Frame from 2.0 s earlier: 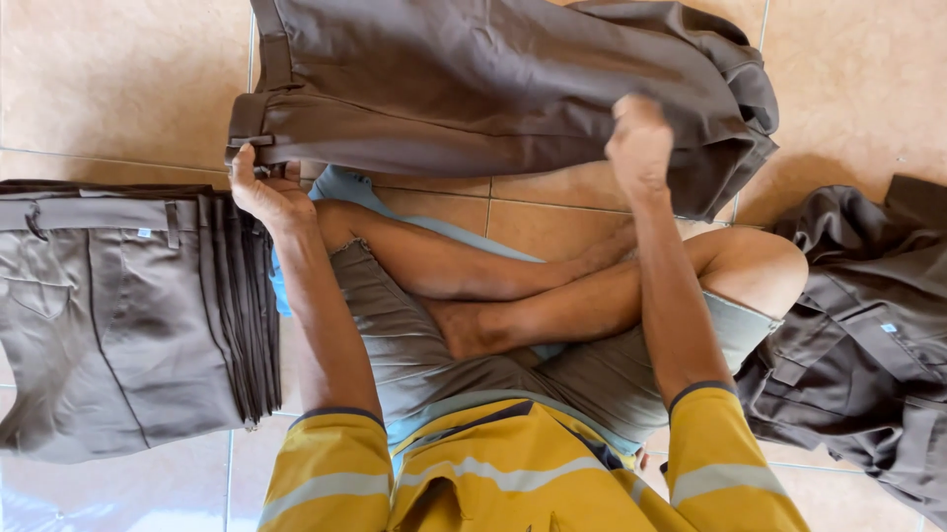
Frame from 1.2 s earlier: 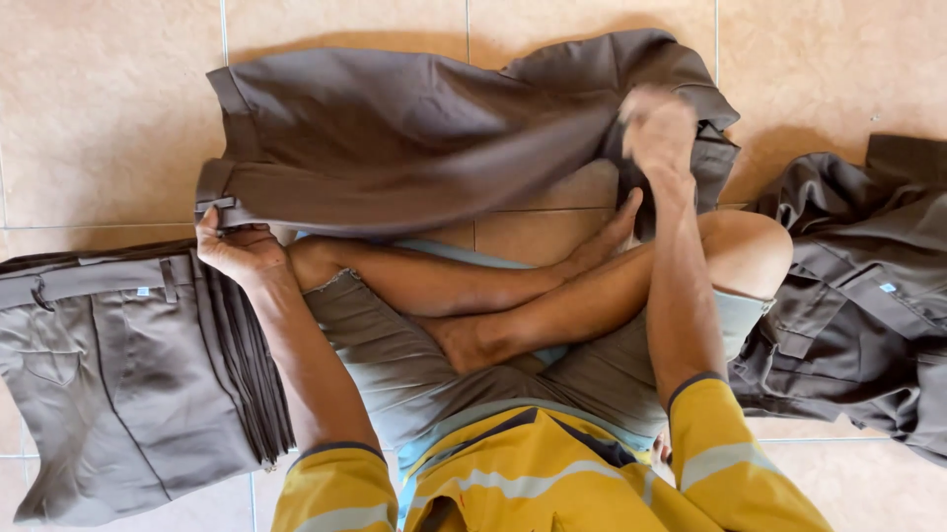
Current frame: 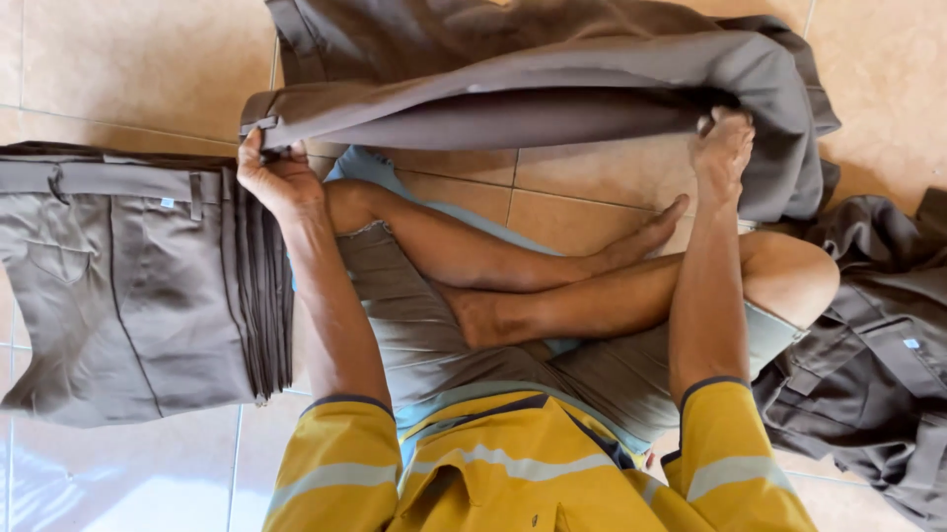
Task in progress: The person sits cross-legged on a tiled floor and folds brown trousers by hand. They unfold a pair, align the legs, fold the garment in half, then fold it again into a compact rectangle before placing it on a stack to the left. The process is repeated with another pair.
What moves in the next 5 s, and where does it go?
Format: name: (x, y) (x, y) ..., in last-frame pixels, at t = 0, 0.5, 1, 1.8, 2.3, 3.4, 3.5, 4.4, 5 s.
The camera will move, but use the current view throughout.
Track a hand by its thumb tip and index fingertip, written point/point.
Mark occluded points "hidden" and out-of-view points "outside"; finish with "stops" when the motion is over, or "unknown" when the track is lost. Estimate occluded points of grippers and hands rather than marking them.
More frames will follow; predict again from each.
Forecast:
brown trousers: (533, 74) (537, 96) (549, 93) (558, 90) (541, 75) (542, 91) (551, 90) (548, 90) (582, 107)
left hand: (248, 129)/(255, 131) (257, 136)/(256, 133) (257, 134)/(257, 128) (258, 107)/(264, 104) (257, 103)/(264, 104) (269, 109)/(269, 98) (277, 113)/(276, 98) (273, 119)/(278, 109) (314, 95)/(269, 86)
right hand: (705, 128)/(707, 121) (591, 145)/(595, 120) (642, 118)/(630, 111) (634, 112)/(636, 112) (637, 106)/(635, 104) (424, 173)/(419, 145) (397, 155)/(389, 120) (599, 116)/(601, 105) (555, 150)/(554, 140)

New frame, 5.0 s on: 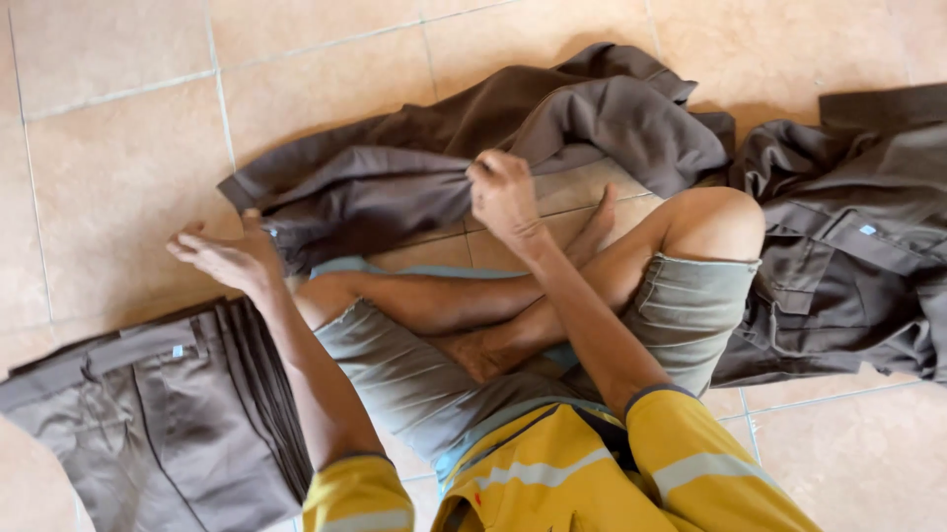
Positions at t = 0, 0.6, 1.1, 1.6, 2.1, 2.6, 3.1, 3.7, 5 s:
brown trousers: (481, 140) (476, 137) (435, 162) (437, 177) (423, 177) (423, 187) (413, 185) (415, 183) (435, 192)
left hand: (269, 215)/(231, 222) (385, 145)/(382, 139) (245, 137)/(244, 135) (249, 193)/(244, 185) (277, 234)/(265, 233) (272, 234)/(263, 233) (264, 243)/(256, 236) (268, 245)/(260, 239) (269, 261)/(263, 241)
right hand: (476, 181)/(470, 174) (512, 156)/(512, 140) (565, 137)/(557, 136) (553, 152)/(540, 127) (555, 140)/(545, 143) (524, 234)/(522, 201) (590, 124)/(577, 120) (545, 163)/(533, 155) (582, 157)/(555, 166)

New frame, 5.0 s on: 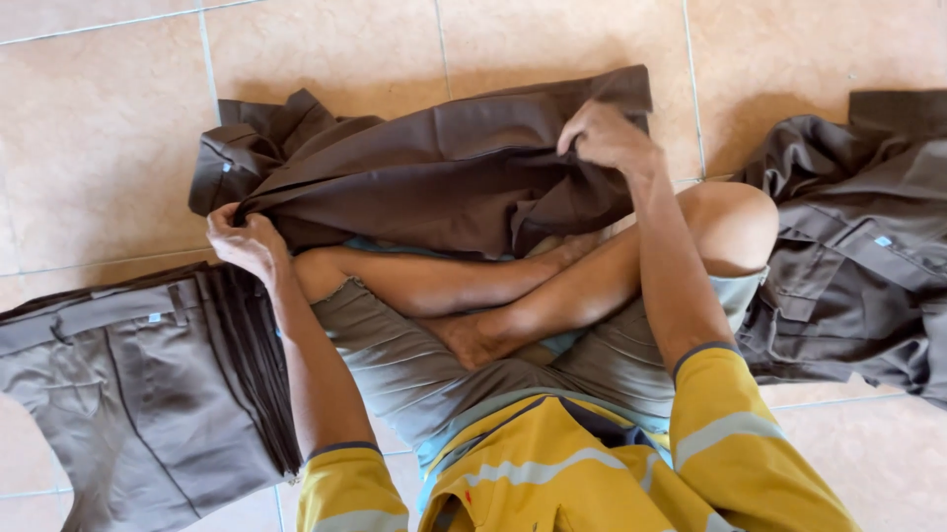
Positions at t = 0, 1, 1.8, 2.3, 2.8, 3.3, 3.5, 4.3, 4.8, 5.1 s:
brown trousers: (429, 170) (425, 165) (368, 8) (401, 125) (374, 132) (380, 131) (380, 130) (366, 125) (373, 128) (378, 123)
left hand: (247, 230)/(241, 208) (250, 222)/(242, 198) (80, 107)/(50, 68) (262, 234)/(247, 213) (326, 215)/(317, 185) (358, 211)/(344, 182) (379, 226)/(369, 188) (403, 192)/(402, 191) (421, 205)/(424, 202) (435, 207)/(431, 174)
right hand: (589, 145)/(559, 152) (604, 88)/(605, 78) outside (568, 173)/(567, 156) (576, 152)/(595, 142) (586, 136)/(595, 125) (580, 130)/(579, 124) (606, 105)/(624, 103) (619, 98)/(637, 102) (647, 95)/(648, 108)

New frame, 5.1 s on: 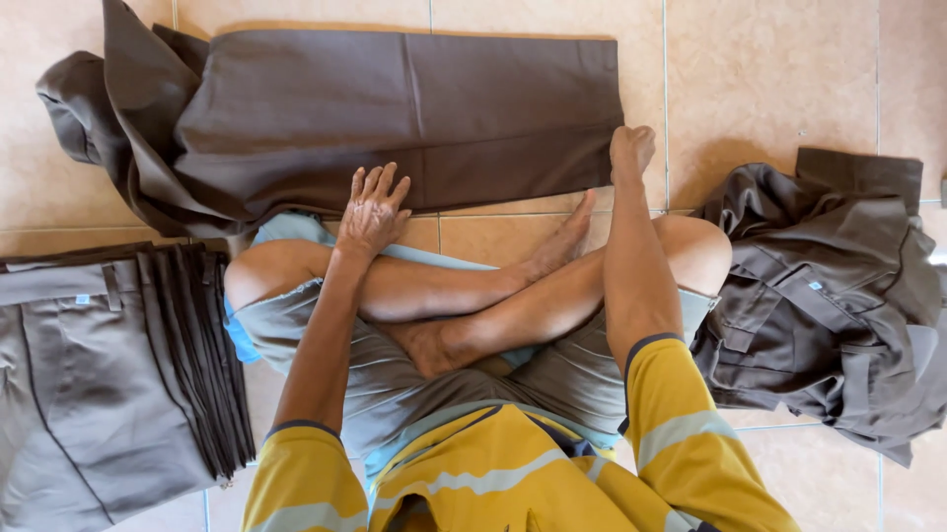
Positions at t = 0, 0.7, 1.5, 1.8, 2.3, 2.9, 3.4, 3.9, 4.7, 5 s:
brown trousers: (355, 121) (362, 121) (383, 124) (400, 134) (392, 117) (396, 123) (389, 146) (396, 137) (385, 114) (379, 107)
left hand: (407, 213)/(406, 180) (452, 236)/(457, 192) (459, 236)/(461, 200) (462, 225)/(460, 195) (299, 92)/(305, 85) (271, 99)/(273, 96) (238, 175)/(210, 181) (304, 153)/(283, 139) (326, 143)/(258, 119) (366, 163)/(309, 119)
right hand: (622, 129)/(622, 141) (627, 125)/(629, 119) (602, 123)/(631, 111) (514, 148)/(543, 115) (455, 195)/(461, 146) (455, 190)/(467, 142) (450, 198)/(466, 146) (451, 197)/(467, 146) (444, 183)/(468, 134) (439, 184)/(467, 135)

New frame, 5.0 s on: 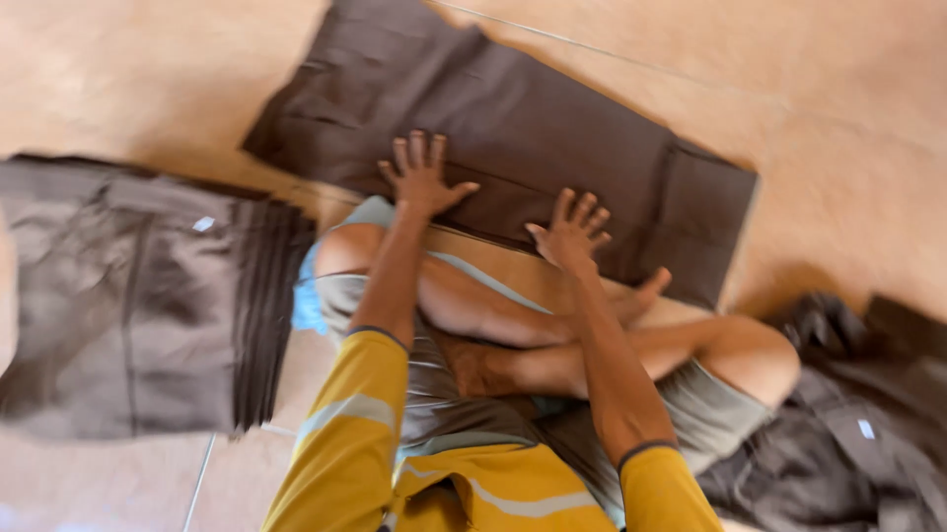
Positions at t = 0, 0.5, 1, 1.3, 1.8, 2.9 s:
brown trousers: (503, 148) (485, 146) (486, 139) (474, 139) (463, 139) (471, 151)
left hand: (475, 192)/(440, 141) (447, 175)/(417, 139) (639, 236)/(628, 227) (522, 173)/(513, 160) (477, 193)/(471, 184) (487, 209)/(478, 205)
right hand: (531, 230)/(570, 195) (669, 234)/(694, 231) (696, 239)/(728, 239) (689, 233)/(697, 238) (624, 218)/(637, 216) (641, 241)/(634, 241)

